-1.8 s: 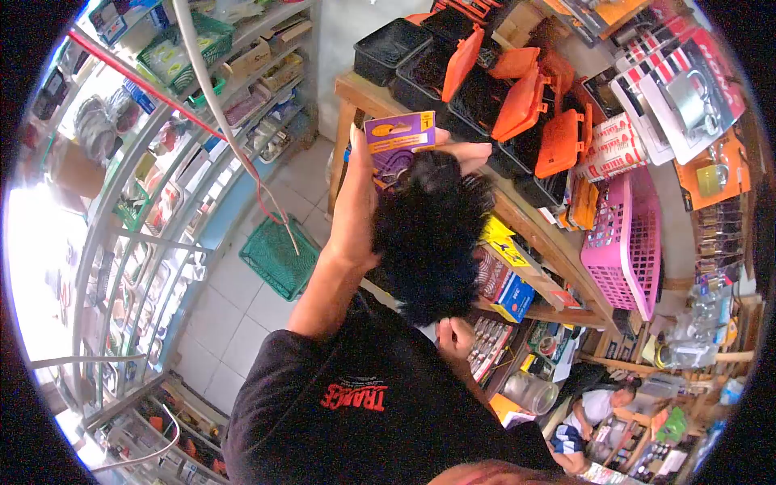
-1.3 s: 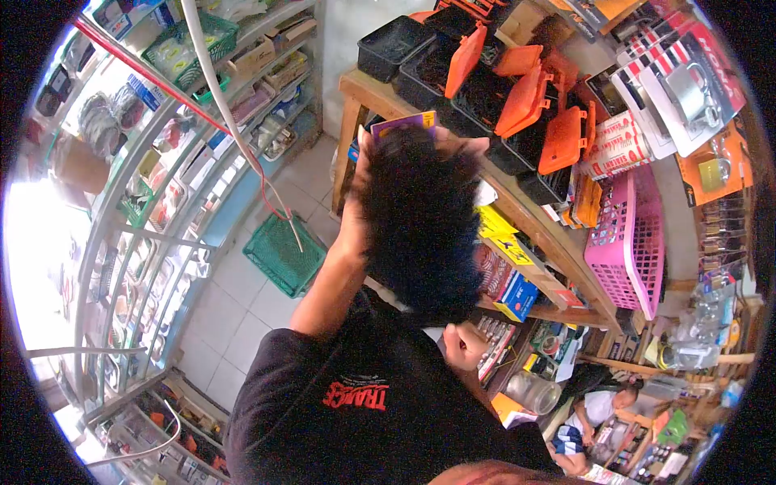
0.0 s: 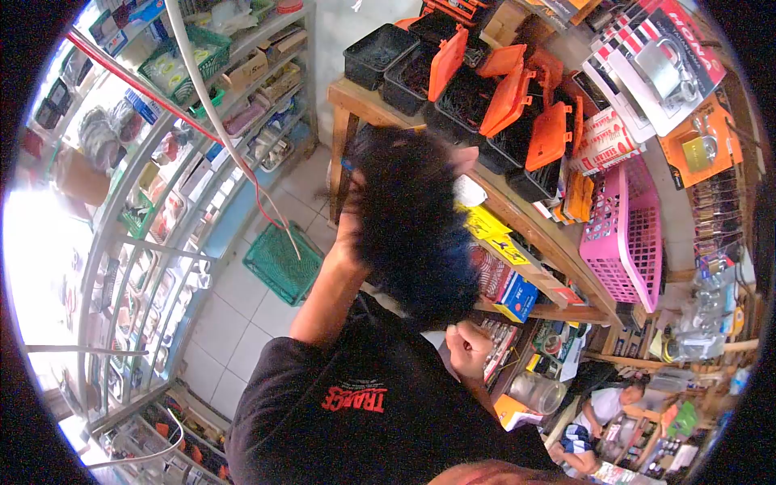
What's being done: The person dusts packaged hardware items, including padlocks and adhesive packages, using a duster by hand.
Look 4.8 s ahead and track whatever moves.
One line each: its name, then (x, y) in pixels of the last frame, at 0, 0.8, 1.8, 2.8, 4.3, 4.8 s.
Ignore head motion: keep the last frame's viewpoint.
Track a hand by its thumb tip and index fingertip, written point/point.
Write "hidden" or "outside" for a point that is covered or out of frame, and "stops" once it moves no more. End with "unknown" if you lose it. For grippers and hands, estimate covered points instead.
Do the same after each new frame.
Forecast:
black feather duster with pink handle: (415, 236) (384, 262) (396, 254) (381, 234) (391, 251) (391, 247)
brass padlock on purple card: hidden (353, 155) (331, 155) (377, 152) (348, 152) (355, 146)
left hand: (374, 158)/(425, 126) (309, 137)/(379, 114) (289, 139)/(358, 113) (344, 147)/(397, 125) (302, 139)/(351, 107) (310, 137)/(368, 109)
right hand: (453, 326)/(454, 338) (439, 333)/(444, 339) (443, 329)/(445, 333) (444, 313)/(449, 328) (442, 324)/(445, 336) (445, 320)/(447, 335)

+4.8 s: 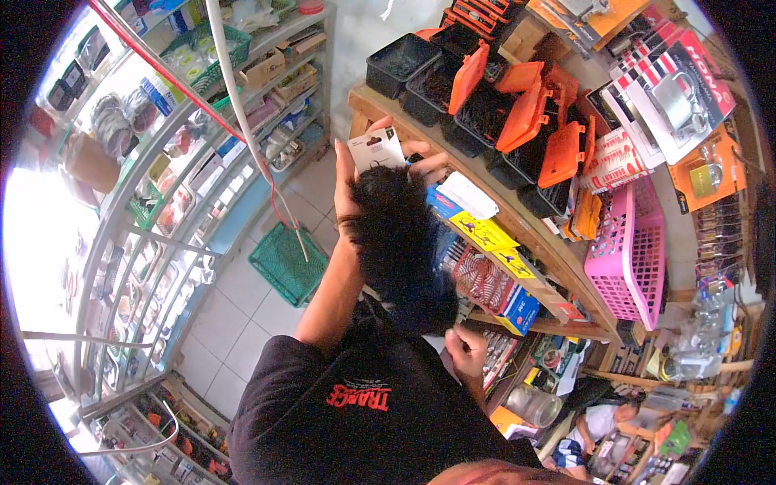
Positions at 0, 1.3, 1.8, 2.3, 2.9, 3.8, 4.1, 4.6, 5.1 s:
black feather duster with pink handle: (403, 255) (397, 233) (396, 252) (430, 264) (396, 267) (416, 261) (430, 254) (413, 248) (397, 234)
brass padlock on purple card: (378, 155) hidden (368, 158) (363, 175) (371, 175) (370, 178) (371, 185) hidden hidden
left hand: (335, 142)/(393, 119) (355, 158)/(421, 142) (332, 143)/(404, 132) (305, 150)/(376, 138) (311, 157)/(386, 142) (311, 160)/(392, 147) (314, 166)/(403, 155) (340, 165)/(429, 150) (400, 162)/(444, 171)
right hand: (451, 330)/(452, 344) (447, 320)/(447, 333) (448, 333)/(447, 344) (463, 339)/(463, 355) (462, 342)/(462, 342) (462, 337)/(464, 353) (459, 338)/(460, 349) (456, 328)/(460, 346) (449, 315)/(451, 334)

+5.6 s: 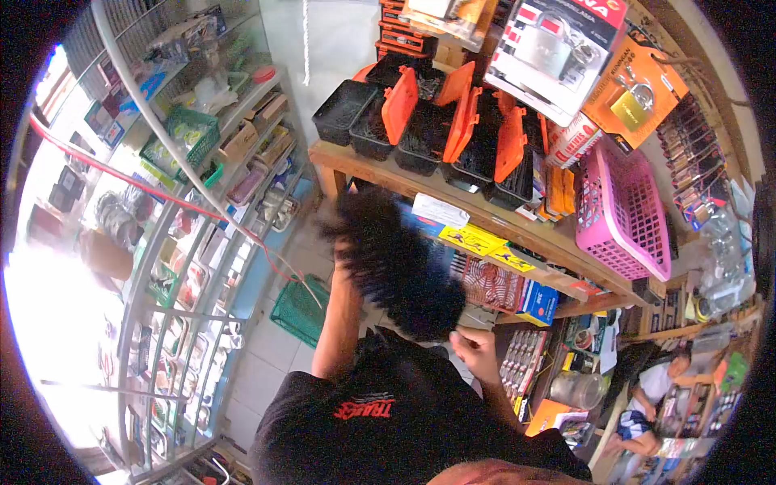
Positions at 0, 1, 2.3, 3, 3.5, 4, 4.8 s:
black feather duster with pink handle: (398, 269) (414, 251) (438, 271) (437, 281) (431, 277) (427, 271) (482, 264)
left hand: (347, 207)/(365, 197) (370, 214)/(394, 210) (385, 185)/(419, 194) (386, 189)/(434, 200) (400, 202)/(437, 197) (393, 207)/(421, 193) (459, 234)/(476, 229)
right hand: (453, 335)/(455, 342) (459, 321)/(458, 316) (475, 331)/(478, 348) (478, 345)/(480, 361) (467, 341)/(467, 355) (465, 334)/(468, 350) (484, 336)/(485, 352)

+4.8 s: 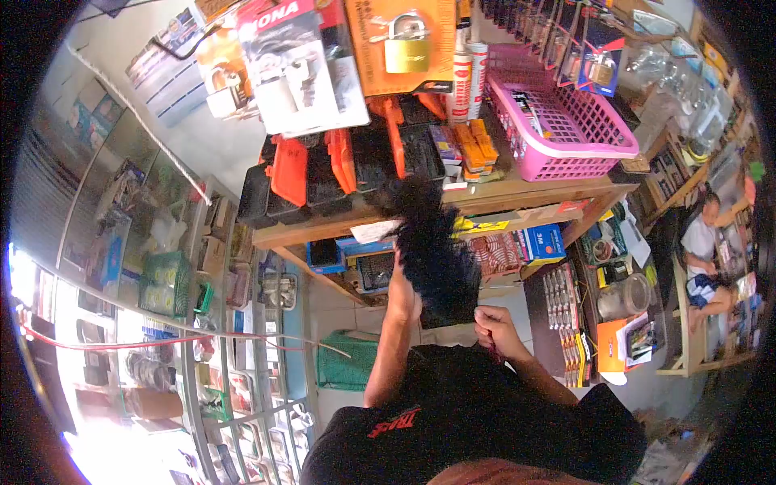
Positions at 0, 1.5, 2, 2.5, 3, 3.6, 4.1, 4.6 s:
black feather duster with pink handle: (434, 257) (643, 146) (647, 116) (624, 102) (705, 135) stops
brass padlock on purple card: hidden (418, 258) (445, 252) (485, 249) (524, 225) (653, 140) (685, 75) (676, 65)
left hand: (390, 247)/(409, 231) (402, 252)/(414, 237) (418, 244)/(440, 229) (456, 241)/(478, 228) (500, 217)/(521, 207) (648, 114)/(642, 113) (685, 87)/(681, 101) (678, 78)/(674, 94)
right hand: (477, 316)/(487, 329) (628, 215)/(631, 186) (621, 129)/(609, 119) (595, 118)/(587, 116) (657, 118)/(657, 109) (658, 147)/(649, 157) (694, 87)/(681, 88) (684, 78)/(672, 81)

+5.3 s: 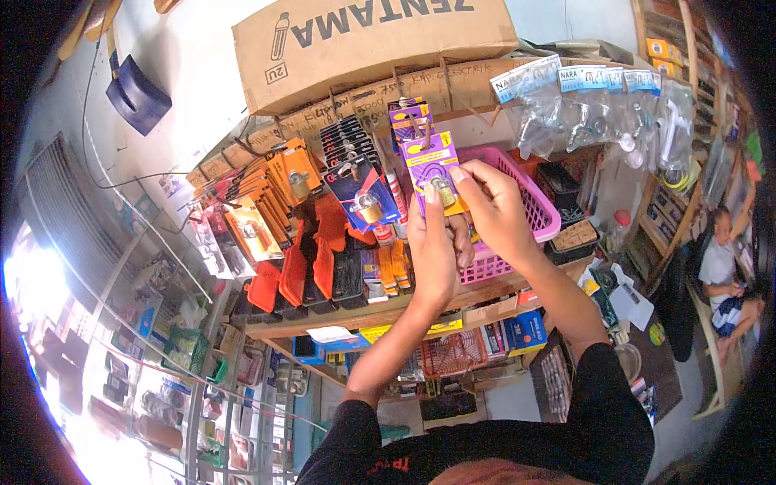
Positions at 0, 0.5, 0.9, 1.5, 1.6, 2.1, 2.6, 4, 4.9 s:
brass padlock on purple card: (434, 177) (424, 154) (416, 138) (414, 141) (419, 146) (419, 146) (419, 146) (419, 146) hidden
brass padlock on purple card: hidden hidden hidden hidden hidden hidden hidden (454, 190) (300, 421)
left hand: (431, 191)/(449, 189) (419, 168)/(438, 171) (414, 148)/(429, 148) (437, 191)/(443, 199) (449, 216)/(446, 215) (443, 240)/(438, 227) (436, 241)/(428, 226) (423, 245)/(414, 231) (285, 414)/(293, 404)
right hand: (456, 175)/(449, 183) (444, 154)/(441, 158) (436, 137)/(436, 138) (436, 160)/(438, 165) (441, 179)/(445, 180) (495, 229)/(491, 229) (491, 225)/(504, 219) (446, 210)/(452, 206) (370, 294)/(364, 267)

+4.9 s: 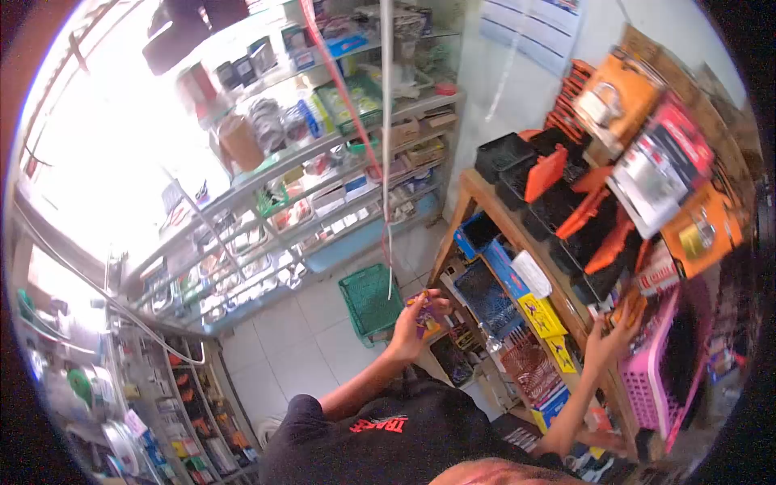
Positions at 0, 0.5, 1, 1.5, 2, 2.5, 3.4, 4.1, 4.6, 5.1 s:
brass padlock on purple card: (424, 315) (356, 222) (342, 199) (345, 202) (339, 207) (338, 208) (343, 208) (351, 209) (355, 212) (355, 216)
left hand: (422, 295)/(438, 293) (320, 197)/(381, 201) (308, 177)/(367, 176) (315, 179)/(370, 180) (310, 184)/(361, 186) (311, 185)/(361, 187) (317, 185)/(366, 187) (324, 187)/(372, 188) (332, 188)/(378, 191) (336, 192)/(380, 196)
right hand: (606, 315)/(632, 301) (614, 311)/(637, 303) (615, 312)/(636, 308) (613, 313)/(634, 312) (617, 316)/(636, 309) (613, 318)/(634, 308) (616, 320)/(636, 311) (613, 327)/(633, 318) (613, 338)/(636, 329) (670, 342)/(687, 335)

